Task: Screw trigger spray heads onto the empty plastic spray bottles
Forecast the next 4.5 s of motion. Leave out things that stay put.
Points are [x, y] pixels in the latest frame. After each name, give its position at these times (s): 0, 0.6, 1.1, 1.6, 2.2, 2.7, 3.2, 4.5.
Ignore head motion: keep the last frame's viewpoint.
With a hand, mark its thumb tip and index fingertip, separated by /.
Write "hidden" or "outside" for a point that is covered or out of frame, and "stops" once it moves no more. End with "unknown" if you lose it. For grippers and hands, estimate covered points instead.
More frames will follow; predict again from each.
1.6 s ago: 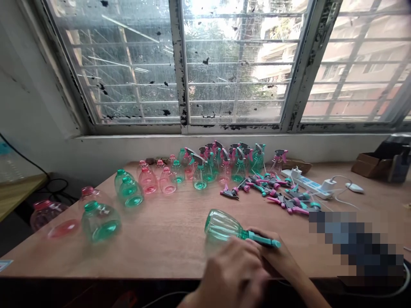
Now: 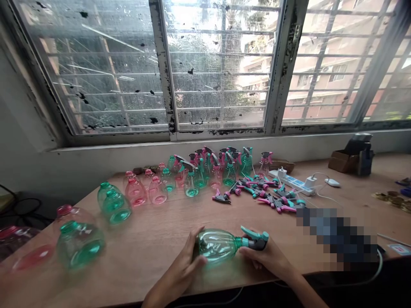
teal and gray trigger spray head: [257, 240] [260, 234] [260, 241] [262, 239] [267, 239] [263, 234] stops
left hand: [208, 256]/[205, 227] [210, 275]/[207, 231] [205, 255]/[204, 229] [210, 265]/[206, 231] [215, 275]/[207, 229] [218, 265]/[204, 223] [220, 272]/[207, 225] [221, 271]/[210, 227]
right hand: [239, 248]/[238, 236] [246, 241]/[245, 237] [244, 248]/[243, 241] [245, 246]/[242, 239] [249, 246]/[246, 239] [245, 240]/[244, 238] stops

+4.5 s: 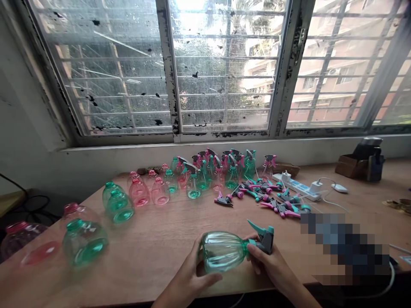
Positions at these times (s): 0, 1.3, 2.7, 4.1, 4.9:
left hand: [222, 275]/[212, 229] [220, 281]/[207, 227] [218, 277]/[205, 228] [217, 273]/[205, 226] [222, 287]/[206, 229]

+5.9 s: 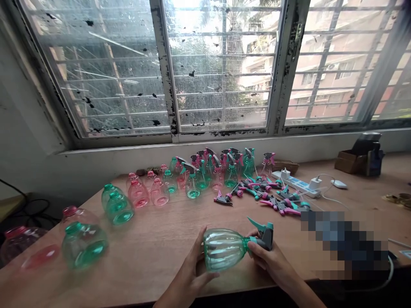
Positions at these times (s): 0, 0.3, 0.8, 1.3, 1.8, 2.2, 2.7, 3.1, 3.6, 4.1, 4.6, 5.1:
left hand: [217, 276]/[206, 228] [217, 273]/[206, 227] [216, 267]/[207, 229] [216, 272]/[207, 229] [219, 275]/[206, 229] [218, 276]/[205, 230] [218, 276]/[205, 229] [218, 276]/[206, 229] [219, 276]/[205, 229] [219, 271]/[205, 228] stops

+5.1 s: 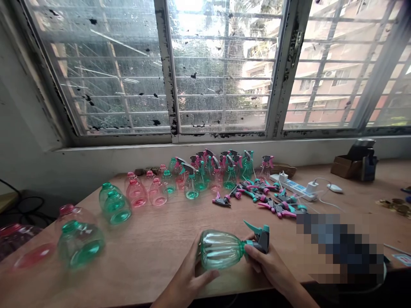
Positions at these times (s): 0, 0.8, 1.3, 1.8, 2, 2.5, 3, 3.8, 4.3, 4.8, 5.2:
left hand: [217, 269]/[206, 228] [217, 271]/[207, 229] [216, 275]/[200, 226] [218, 278]/[205, 228] [219, 278]/[199, 226] [215, 272]/[203, 228] [216, 276]/[203, 228] stops

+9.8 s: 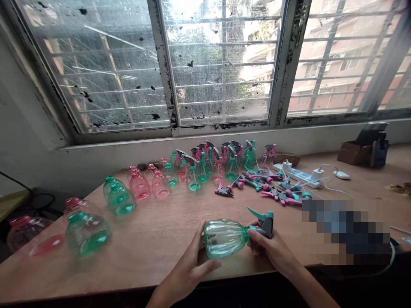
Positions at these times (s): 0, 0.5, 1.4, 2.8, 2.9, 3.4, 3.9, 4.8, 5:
teal and gray trigger spray head: [265, 225] [265, 225] [266, 225] [267, 224] [264, 220] [257, 222] [261, 223] [264, 222] [264, 223]
left hand: [220, 262]/[207, 218] [221, 261]/[207, 218] [218, 260]/[205, 217] [218, 260]/[205, 217] [217, 257]/[203, 215] [214, 248]/[199, 216] [213, 250]/[199, 216] [218, 255]/[202, 214] [221, 254]/[208, 217]

